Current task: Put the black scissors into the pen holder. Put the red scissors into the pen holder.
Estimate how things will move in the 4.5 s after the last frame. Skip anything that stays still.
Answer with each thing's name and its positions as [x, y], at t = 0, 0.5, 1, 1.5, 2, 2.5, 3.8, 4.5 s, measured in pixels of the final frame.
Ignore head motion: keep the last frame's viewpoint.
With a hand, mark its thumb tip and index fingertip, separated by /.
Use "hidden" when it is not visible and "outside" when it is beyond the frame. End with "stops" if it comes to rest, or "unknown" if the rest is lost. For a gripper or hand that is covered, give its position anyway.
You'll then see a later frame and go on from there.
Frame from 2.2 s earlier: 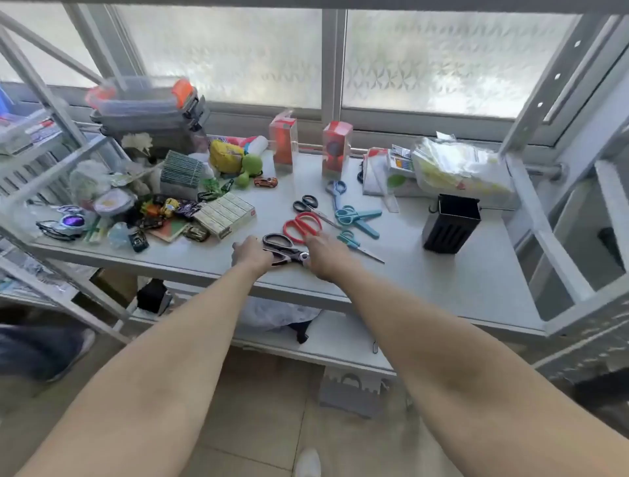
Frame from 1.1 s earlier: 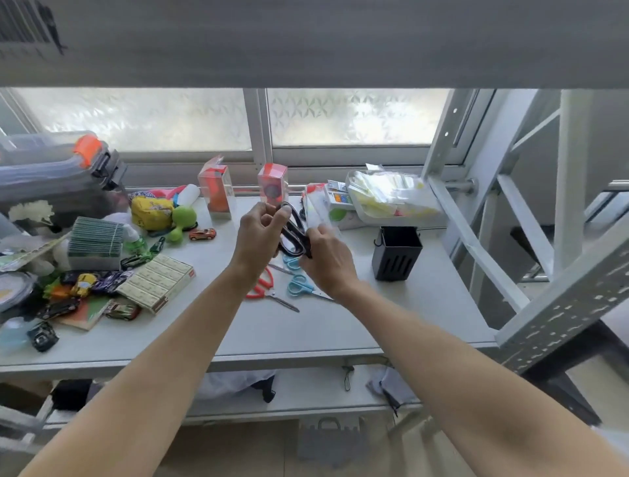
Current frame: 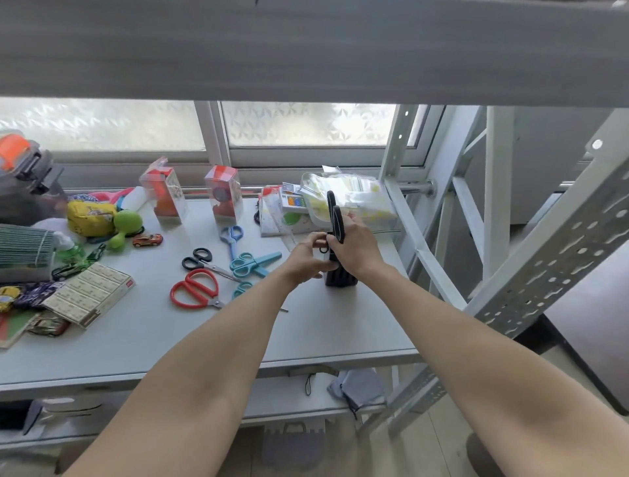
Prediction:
large black scissors: [336, 224] [325, 232] stops
red scissors: [200, 292] [200, 292] [200, 292] [200, 292] [198, 297] [217, 284] [339, 227] [337, 233]
left hand: [336, 264]/[331, 238] [336, 266]/[331, 241] [333, 269]/[325, 236] [163, 288]/[164, 271] [177, 282]/[177, 287] [216, 252]/[213, 253] [331, 264]/[330, 240] [325, 268]/[321, 240]
right hand: [330, 236]/[336, 231] [340, 210]/[336, 236] [352, 198]/[341, 213] [228, 285]/[227, 287] [222, 314]/[217, 305] [226, 304]/[227, 281] [334, 221]/[337, 247] [352, 214]/[343, 234]

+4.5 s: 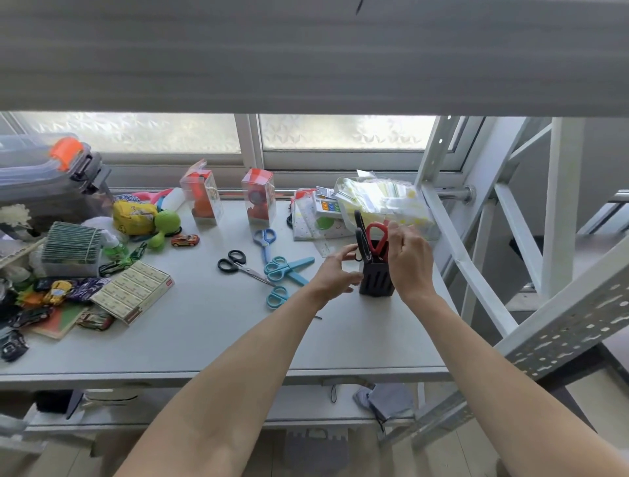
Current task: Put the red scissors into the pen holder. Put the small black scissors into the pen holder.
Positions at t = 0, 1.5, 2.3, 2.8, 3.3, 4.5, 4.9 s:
small black scissors: hidden [225, 278] [225, 299] [332, 247] [440, 212] [392, 229] [392, 229]
left hand: [362, 276]/[358, 247] [204, 295]/[208, 286] [210, 301]/[211, 303] [283, 267]/[284, 259] [372, 281]/[355, 246] [372, 280]/[362, 250] [305, 269]/[304, 249]
right hand: [394, 223]/[383, 243] [237, 301]/[238, 276] [236, 306]/[228, 292] [321, 240]/[321, 238] [438, 205]/[429, 220] [410, 225]/[396, 235] [411, 228]/[401, 234]

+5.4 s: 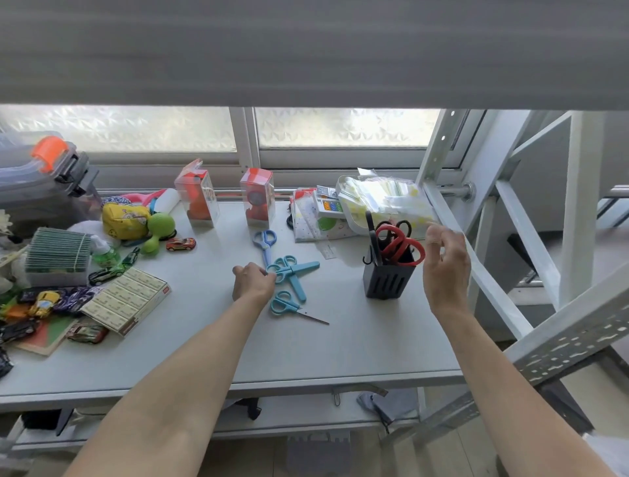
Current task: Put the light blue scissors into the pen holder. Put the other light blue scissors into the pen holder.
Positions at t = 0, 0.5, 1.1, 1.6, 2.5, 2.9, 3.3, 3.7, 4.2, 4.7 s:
light blue scissors with blade cover: [294, 269] [293, 269] [462, 241] [420, 204] [411, 235] [408, 245] [405, 255] [405, 255] [405, 255] hidden
light blue scissors with bare blades: [292, 308] [292, 308] [292, 308] [292, 308] [292, 308] [292, 308] [292, 308] [293, 307] [321, 305] [487, 241]
left hand: [271, 272]/[263, 276] [284, 266]/[278, 270] [348, 262]/[341, 251] [380, 281]/[364, 247] [384, 277]/[371, 256] [384, 279]/[372, 254] [299, 278]/[298, 269] [275, 296]/[273, 290] [310, 282]/[309, 290] [379, 277]/[364, 241]
right hand: [434, 227]/[425, 226] [308, 294]/[305, 254] [449, 230]/[441, 225] [416, 198]/[414, 212] [404, 231]/[402, 233] [405, 232]/[404, 264] [433, 222]/[417, 228] [305, 314]/[303, 305] [326, 313]/[330, 308] [470, 234]/[460, 242]

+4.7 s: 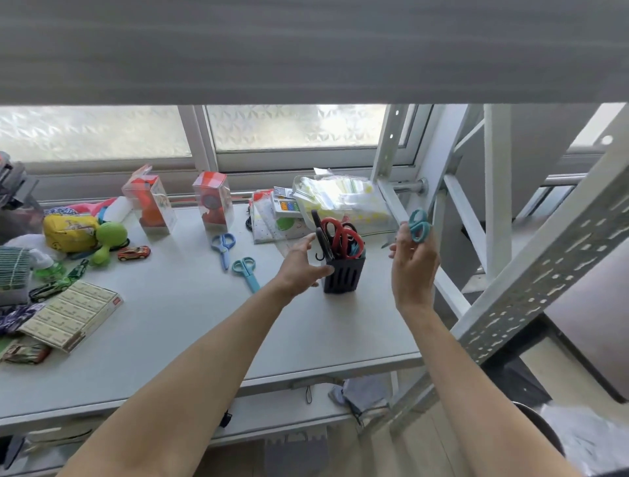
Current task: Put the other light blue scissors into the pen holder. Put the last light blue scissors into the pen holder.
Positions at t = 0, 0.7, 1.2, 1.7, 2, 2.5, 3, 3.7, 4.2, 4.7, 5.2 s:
light blue scissors with bare blades: [416, 228] [374, 212] [364, 227] hidden hidden hidden hidden hidden hidden hidden hidden
light blue scissors with blade cover: [247, 271] [247, 271] [247, 271] [247, 271] [247, 271] [243, 271] [256, 285] [409, 224] [367, 228] [356, 237] [356, 237]
left hand: [332, 271]/[318, 237] [336, 270]/[331, 249] [335, 270]/[330, 249] [327, 273]/[319, 241] [253, 270]/[253, 255] [231, 278]/[243, 261] [253, 268]/[255, 283] [337, 276]/[327, 248] [340, 272]/[333, 253] [329, 272]/[319, 243] [224, 267]/[221, 250]
right hand: [406, 223]/[400, 232] [365, 216]/[368, 215] [360, 226]/[366, 246] [370, 228]/[358, 240] [342, 233]/[331, 243] [257, 292]/[250, 281] [270, 299]/[269, 288] [399, 222]/[398, 226] [358, 231]/[361, 229] [380, 216]/[370, 223] [258, 263]/[252, 261]

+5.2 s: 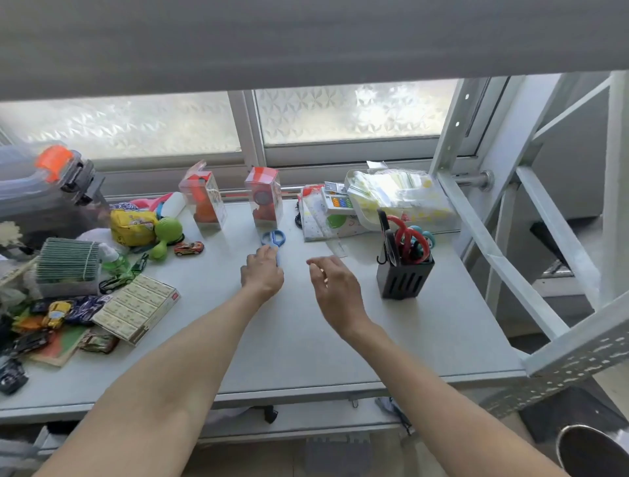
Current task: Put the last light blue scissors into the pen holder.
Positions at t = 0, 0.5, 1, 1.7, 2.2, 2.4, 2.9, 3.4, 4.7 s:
large black scissors: [388, 238] [388, 238] [388, 238] [388, 238] [388, 238] [388, 238] [388, 238] [386, 235] [340, 240]
red scissors: [409, 242] [409, 242] [409, 242] [409, 242] [409, 242] [409, 242] [409, 242] [401, 236] [351, 243]
periwinkle blue scissors: [274, 242] [287, 271] [293, 291] [467, 250] [460, 201] [441, 207] [420, 235] [420, 240] [379, 249]
black slotted pen holder: [403, 273] [403, 273] [403, 273] [403, 273] [403, 273] [403, 273] [403, 273] [401, 277] [363, 284]
left hand: [276, 266]/[273, 248] [272, 280]/[281, 271] [275, 293]/[282, 295] [382, 277]/[367, 247] [405, 276]/[396, 256] [405, 276]/[395, 255] [409, 275]/[392, 245] [410, 265]/[388, 220] [367, 270]/[347, 226]
right hand: [316, 264]/[308, 262] [299, 268]/[289, 260] [302, 302]/[303, 296] [458, 254]/[456, 263] [452, 201]/[461, 197] [437, 206]/[440, 205] [438, 215]/[420, 237] [421, 256]/[412, 224] [370, 264]/[365, 233]

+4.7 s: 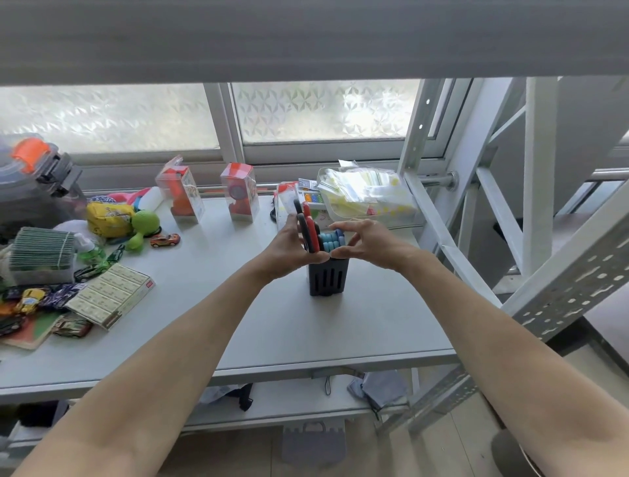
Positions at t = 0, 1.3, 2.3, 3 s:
left hand: [328, 257]/[312, 218] [322, 264]/[321, 240] [318, 283]/[314, 256] [328, 276]/[318, 254]
right hand: [331, 252]/[328, 224] [332, 254]/[328, 225] [332, 282]/[350, 236] [340, 280]/[340, 249]

